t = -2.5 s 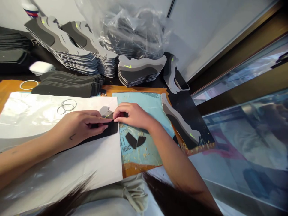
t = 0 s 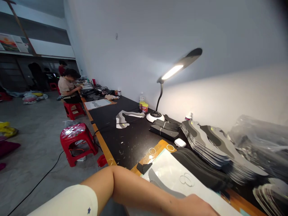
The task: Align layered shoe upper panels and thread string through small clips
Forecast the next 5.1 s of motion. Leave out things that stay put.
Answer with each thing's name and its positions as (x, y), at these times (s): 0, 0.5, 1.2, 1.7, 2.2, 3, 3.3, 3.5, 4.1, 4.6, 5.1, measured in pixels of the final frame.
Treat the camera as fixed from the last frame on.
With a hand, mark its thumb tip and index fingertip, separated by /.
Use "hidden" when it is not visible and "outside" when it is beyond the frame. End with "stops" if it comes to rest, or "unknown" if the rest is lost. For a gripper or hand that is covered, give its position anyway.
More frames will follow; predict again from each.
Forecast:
grey and black layered shoe upper panel: hidden hidden (182, 207) outside outside outside outside outside outside outside outside

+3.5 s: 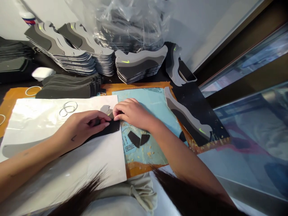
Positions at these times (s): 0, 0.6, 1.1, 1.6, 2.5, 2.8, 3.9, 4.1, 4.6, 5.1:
grey and black layered shoe upper panel: (88, 137) (87, 137) (86, 138) (87, 139) (86, 140) (86, 141) (87, 141) (83, 143) (69, 150) (62, 155)
left hand: (107, 123)/(108, 121) (107, 125)/(114, 124) (109, 126)/(115, 125) (109, 126)/(115, 124) (111, 127)/(116, 126) (111, 128)/(115, 125) (110, 129)/(115, 128) (111, 128)/(112, 128) (92, 141)/(83, 142) (89, 142)/(78, 146)
right hand: (113, 118)/(117, 119) (114, 116)/(115, 120) (112, 117)/(115, 118) (112, 116)/(114, 118) (113, 115)/(114, 117) (113, 116)/(114, 117) (113, 122)/(114, 119) (116, 127)/(113, 120) (116, 130)/(111, 124) (110, 135)/(114, 134)

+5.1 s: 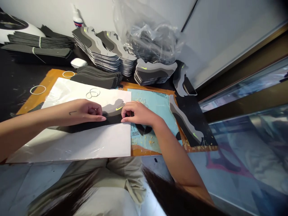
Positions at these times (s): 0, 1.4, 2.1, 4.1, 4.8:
grey and black layered shoe upper panel: (86, 124) (86, 124) (88, 122) (90, 121) (77, 115)
left hand: (106, 121)/(96, 123) (93, 120)/(89, 122) (92, 118)/(90, 121) (86, 126)/(89, 121) (102, 143)/(102, 115)
right hand: (122, 120)/(126, 119) (108, 119)/(117, 119) (109, 119)/(118, 120) (109, 120)/(117, 120) (117, 110)/(115, 109)

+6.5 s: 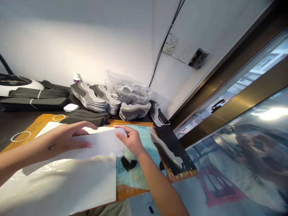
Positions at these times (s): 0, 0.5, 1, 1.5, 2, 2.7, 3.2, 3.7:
grey and black layered shoe upper panel: (83, 149) (79, 150) (80, 142) (86, 128) (92, 119) (90, 123) (85, 119) (91, 122)
right hand: (116, 134)/(113, 128) (117, 131)/(115, 130) (118, 132)/(116, 133) (120, 129)/(118, 123) (120, 127)/(119, 123) (125, 122)/(117, 128) (111, 135)/(115, 132) (122, 126)/(124, 130)

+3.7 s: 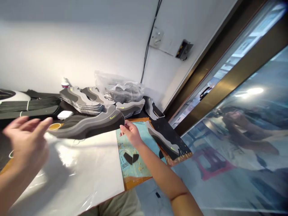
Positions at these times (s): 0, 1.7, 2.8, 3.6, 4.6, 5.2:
grey and black layered shoe upper panel: (89, 126) (102, 180) (93, 183) (94, 186) (84, 188) (80, 188)
left hand: (59, 120)/(37, 119) (71, 166)/(75, 140) (56, 193)/(45, 175) (69, 215)/(88, 192) (61, 214)/(81, 193) (55, 215)/(77, 196)
right hand: (120, 125)/(122, 129) (87, 152)/(91, 144) (96, 190)/(100, 164) (103, 169)/(104, 170) (83, 172)/(82, 172) (82, 175)/(85, 176)

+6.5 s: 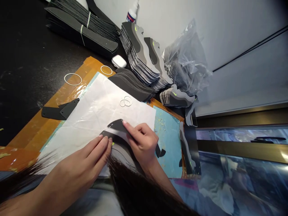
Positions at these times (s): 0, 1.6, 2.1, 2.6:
grey and black layered shoe upper panel: (124, 147) (121, 142) stops
right hand: (129, 129)/(122, 121) (123, 131)/(118, 125) stops

